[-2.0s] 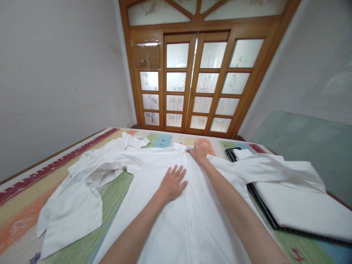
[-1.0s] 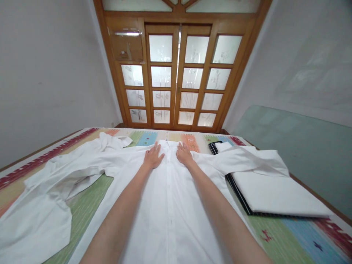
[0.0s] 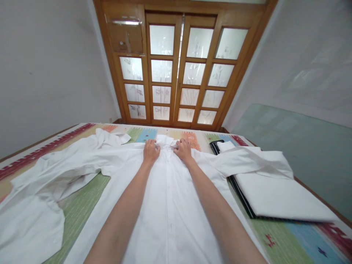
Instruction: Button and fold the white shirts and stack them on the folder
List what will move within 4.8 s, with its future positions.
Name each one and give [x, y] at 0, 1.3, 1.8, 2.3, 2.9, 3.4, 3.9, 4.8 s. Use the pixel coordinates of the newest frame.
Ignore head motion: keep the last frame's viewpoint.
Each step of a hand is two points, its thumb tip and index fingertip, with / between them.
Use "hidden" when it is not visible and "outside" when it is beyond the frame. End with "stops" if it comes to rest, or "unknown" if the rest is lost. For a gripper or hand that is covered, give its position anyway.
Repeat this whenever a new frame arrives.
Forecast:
left hand: [157, 147]/[157, 143] [160, 151]/[161, 148] [155, 148]/[156, 148] [152, 148]/[154, 143] [152, 150]/[157, 148] [154, 147]/[155, 144] [153, 155]/[152, 153] [153, 149]/[151, 147]
right hand: [176, 149]/[176, 146] [180, 145]/[182, 145] [188, 144]/[186, 144] [183, 147]/[180, 141] [181, 140]/[188, 146] [181, 142]/[184, 144] [184, 143]/[184, 141] [192, 145]/[193, 145]

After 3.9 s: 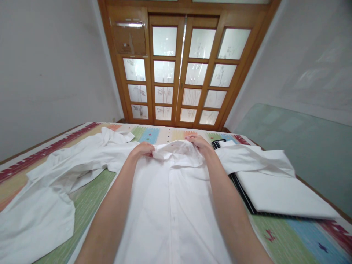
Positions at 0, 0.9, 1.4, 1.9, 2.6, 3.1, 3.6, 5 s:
right hand: [186, 141]/[187, 139] [194, 143]/[195, 143] [191, 137]/[192, 138] [193, 137]/[191, 137] [190, 139]/[190, 136] [190, 143]/[190, 134] [179, 147]/[181, 141] [176, 149]/[174, 142]

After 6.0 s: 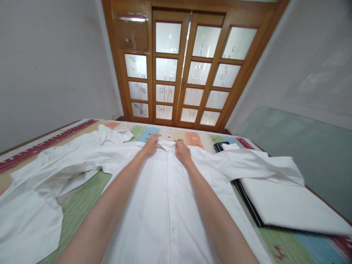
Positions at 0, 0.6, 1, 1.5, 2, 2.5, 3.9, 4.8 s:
left hand: [157, 141]/[163, 137] [160, 146]/[162, 141] [158, 146]/[159, 137] [158, 145]/[157, 144] [159, 141]/[159, 136] [154, 145]/[158, 143] [166, 155]/[166, 156] [168, 154]/[170, 149]
right hand: [176, 144]/[173, 142] [181, 142]/[180, 140] [176, 147]/[182, 139] [177, 146]/[182, 140] [178, 146]/[182, 139] [177, 146]/[183, 142] [173, 151]/[170, 151] [177, 149]/[176, 149]

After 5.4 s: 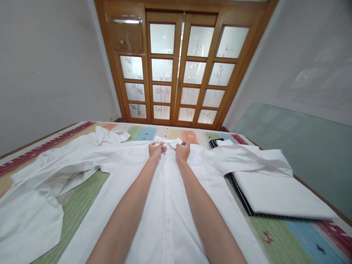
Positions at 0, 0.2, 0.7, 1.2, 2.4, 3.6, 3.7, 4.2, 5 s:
left hand: [163, 142]/[156, 141] [162, 143]/[155, 140] [162, 144]/[157, 141] [162, 146]/[164, 148] [167, 144]/[167, 143] stops
right hand: [179, 145]/[182, 142] [177, 146]/[179, 142] [169, 147]/[169, 147] [171, 146]/[168, 145] stops

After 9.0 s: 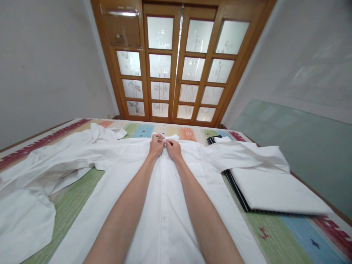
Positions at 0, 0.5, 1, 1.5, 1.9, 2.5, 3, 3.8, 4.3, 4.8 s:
left hand: [164, 141]/[161, 137] [166, 143]/[163, 140] [165, 144]/[164, 142] [164, 142]/[161, 140] [159, 141]/[158, 137] [161, 144]/[163, 145] [155, 144]/[158, 139] [162, 155]/[162, 150] [161, 157]/[164, 156] [161, 155]/[164, 154]
right hand: [167, 143]/[163, 143] [168, 143]/[165, 143] [167, 142]/[166, 143] [167, 141]/[166, 143] [167, 142]/[166, 143] [167, 142]/[170, 142] [169, 153]/[171, 147] [168, 159]/[174, 153] [175, 138]/[171, 140] [176, 138]/[176, 138]

